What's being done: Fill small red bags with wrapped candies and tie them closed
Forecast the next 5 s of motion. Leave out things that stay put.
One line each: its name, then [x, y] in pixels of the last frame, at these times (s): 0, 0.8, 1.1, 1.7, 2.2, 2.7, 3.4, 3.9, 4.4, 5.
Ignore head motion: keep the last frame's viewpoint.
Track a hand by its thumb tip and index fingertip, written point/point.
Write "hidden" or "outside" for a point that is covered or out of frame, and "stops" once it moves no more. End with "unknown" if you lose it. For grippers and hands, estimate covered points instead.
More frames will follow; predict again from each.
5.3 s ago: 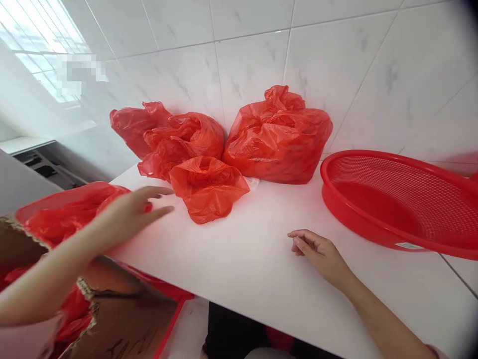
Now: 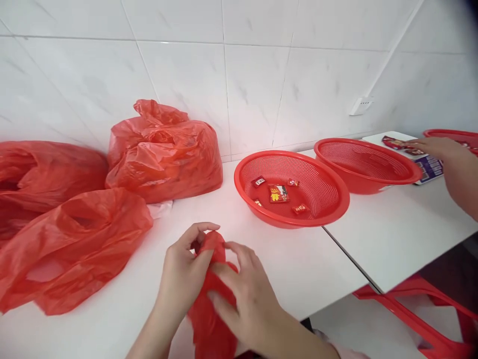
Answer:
small red plastic bag: [211, 304] [211, 270] [207, 272] [239, 254] [214, 262] [227, 277] [239, 272] hidden hidden [238, 269]
small red and orange candy: [300, 208] [300, 208] [300, 208] [300, 208] [300, 208] [300, 208] [278, 202] [263, 198] [239, 268] [239, 268]
red and gold candy: [258, 202] [258, 202] [258, 202] [258, 202] [258, 202] [258, 202] [258, 202] [258, 202] [258, 202] [244, 193]
left hand: [212, 242]/[216, 232] [190, 244]/[191, 245] [176, 250]/[171, 244] [208, 270]/[198, 259] [166, 284]/[178, 252] [174, 289]/[200, 258] [187, 277]/[201, 249] unknown
right hand: [216, 297]/[206, 272] [235, 273]/[223, 273] [247, 269]/[244, 235] [221, 275]/[211, 256] [257, 262]/[250, 239] [234, 279]/[224, 285] [288, 207]/[278, 202] [269, 206]/[263, 205] [251, 194]/[248, 194] [239, 193]/[243, 189]

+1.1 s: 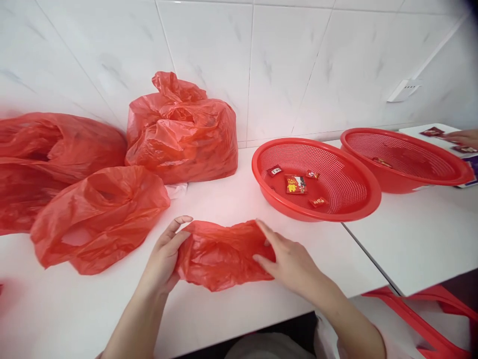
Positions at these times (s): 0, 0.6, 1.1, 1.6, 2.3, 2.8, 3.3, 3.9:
small red plastic bag: [223, 254] [255, 240] [228, 245] [243, 261] [253, 257] hidden hidden [255, 255]
small red and orange candy: [319, 201] [319, 201] [319, 201] [319, 201] [296, 192] [281, 186] [250, 254] [250, 254]
red and gold candy: [275, 190] [275, 190] [275, 190] [275, 190] [275, 190] [275, 190] [275, 190] [266, 179]
left hand: [195, 230]/[188, 224] [225, 252]/[215, 241] [183, 260]/[194, 233] [192, 266]/[215, 241] [203, 256]/[216, 232] unknown
right hand: [262, 255]/[259, 222] [236, 259]/[226, 239] [271, 250]/[264, 227] [251, 264]/[240, 268] [311, 198]/[299, 192] [293, 195]/[284, 194] [271, 181]/[267, 182] [262, 178]/[263, 175]

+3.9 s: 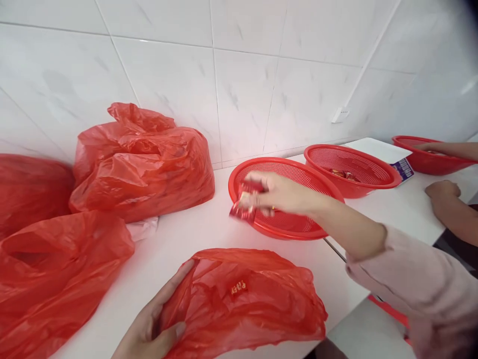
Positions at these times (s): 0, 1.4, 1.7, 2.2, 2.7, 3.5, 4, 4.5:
small red plastic bag: [243, 301] [237, 301] [236, 300] [236, 298] [235, 302] [231, 308] [223, 303] [190, 297]
red candy with white label: [250, 187] [212, 300] [212, 300] [212, 300] [212, 300] [212, 300] [212, 300] hidden
red and yellow candy packet: [274, 205] [274, 205] [274, 205] [272, 205] [270, 206] [224, 295] [237, 297] hidden
red and gold candy: [243, 209] [212, 278] [212, 278] [212, 278] [212, 278] [212, 278] hidden hidden
small red and white candy: [287, 190] [287, 190] [283, 187] [261, 207] [218, 317] hidden hidden hidden
right hand: [239, 210]/[241, 204] [234, 225]/[232, 221] [277, 191]/[274, 185] [250, 225]/[251, 223] [271, 216]/[264, 197] [234, 300]/[206, 284] [280, 285]/[278, 279] unknown

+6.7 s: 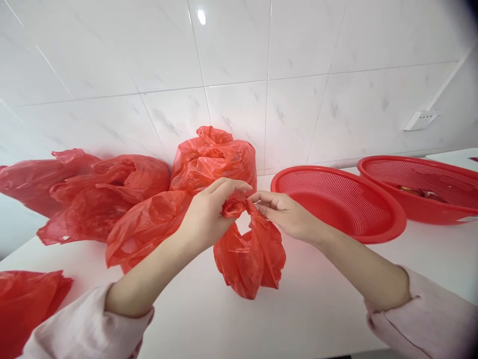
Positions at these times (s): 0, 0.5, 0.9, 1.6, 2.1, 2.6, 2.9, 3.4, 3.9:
small red plastic bag: [249, 251] [260, 232] [254, 261] [247, 261] [246, 268] [255, 288] [243, 302] [256, 254] [249, 271]
left hand: [232, 208]/[249, 197] [206, 238]/[206, 250] [237, 216]/[252, 214] [236, 218]/[254, 222] [238, 224]/[254, 227] [252, 237]/[263, 243] [253, 240]/[251, 270] [246, 252]/[250, 250] [241, 254]/[245, 241]
right hand: [254, 205]/[244, 208] [300, 203]/[296, 207] [280, 203]/[275, 203] [243, 272]/[248, 231] [252, 257]/[246, 233] [277, 221]/[268, 237] [266, 229]/[263, 243] [270, 263]/[275, 275] [251, 256]/[245, 251]

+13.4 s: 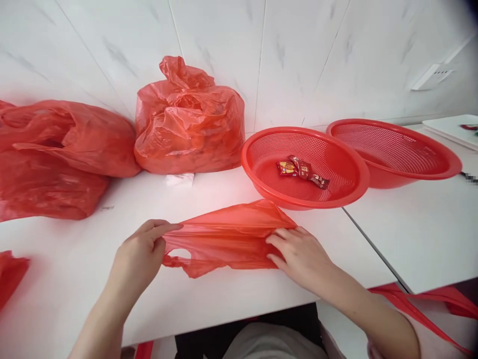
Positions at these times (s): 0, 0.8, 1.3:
thin red plastic bag: [228, 239] [236, 227] [228, 235]
left hand: [167, 239]/[184, 230] [218, 238]/[223, 233] [191, 246]/[189, 232]
right hand: [271, 251]/[269, 247] [263, 257]/[262, 245] [275, 243]/[262, 237]

